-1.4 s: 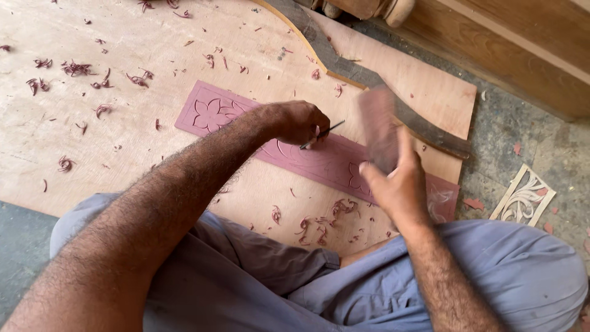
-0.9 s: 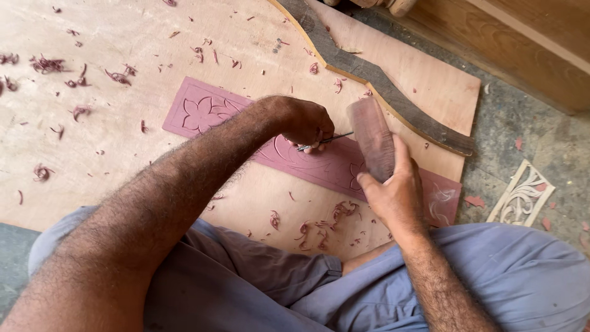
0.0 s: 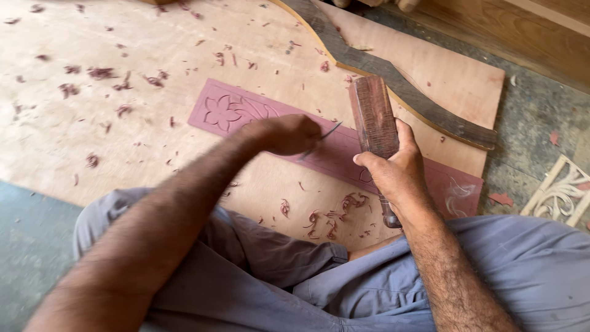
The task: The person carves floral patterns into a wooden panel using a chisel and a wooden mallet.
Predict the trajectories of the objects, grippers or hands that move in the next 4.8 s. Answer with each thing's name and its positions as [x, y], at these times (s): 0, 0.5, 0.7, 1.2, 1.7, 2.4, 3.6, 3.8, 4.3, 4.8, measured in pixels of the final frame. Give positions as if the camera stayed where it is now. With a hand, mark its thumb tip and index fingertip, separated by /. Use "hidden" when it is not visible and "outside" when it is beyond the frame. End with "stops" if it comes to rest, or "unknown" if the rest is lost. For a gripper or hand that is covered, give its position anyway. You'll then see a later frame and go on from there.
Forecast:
dark wooden mallet: [379, 138] [382, 138] [378, 139] [346, 113] [343, 101] [341, 95] [336, 91] [342, 90] stops
thin metal chisel: [320, 140] [285, 126] [280, 131] [282, 133] [288, 129] [294, 130] [290, 121] [294, 121] [297, 120] [299, 120]
left hand: [316, 140]/[319, 143] [295, 127]/[288, 122] [292, 130]/[285, 131] [292, 126]/[289, 128] [297, 128]/[293, 126] [301, 126]/[297, 124] [303, 125]/[295, 121] [304, 125]/[297, 122] [307, 124]/[300, 121] [309, 129]/[302, 124]
right hand: [359, 157]/[382, 119] [362, 158]/[382, 123] [359, 161]/[380, 123] [350, 135]/[344, 81] [343, 117]/[328, 79] [331, 101]/[303, 84] [339, 99]/[313, 73] [339, 94]/[315, 70] [338, 100]/[320, 71] [343, 100]/[324, 66]

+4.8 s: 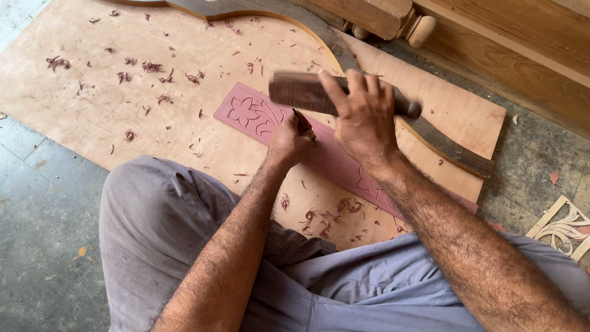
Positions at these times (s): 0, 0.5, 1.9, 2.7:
dark wooden mallet: [338, 98] [350, 105] [328, 221] [330, 192]
left hand: [311, 133]/[306, 128] [313, 134]/[307, 128] [299, 152]/[306, 150] [286, 162]/[306, 156]
right hand: [340, 105]/[323, 70] [356, 120]/[340, 82] [329, 242]/[325, 198] [319, 215]/[336, 182]

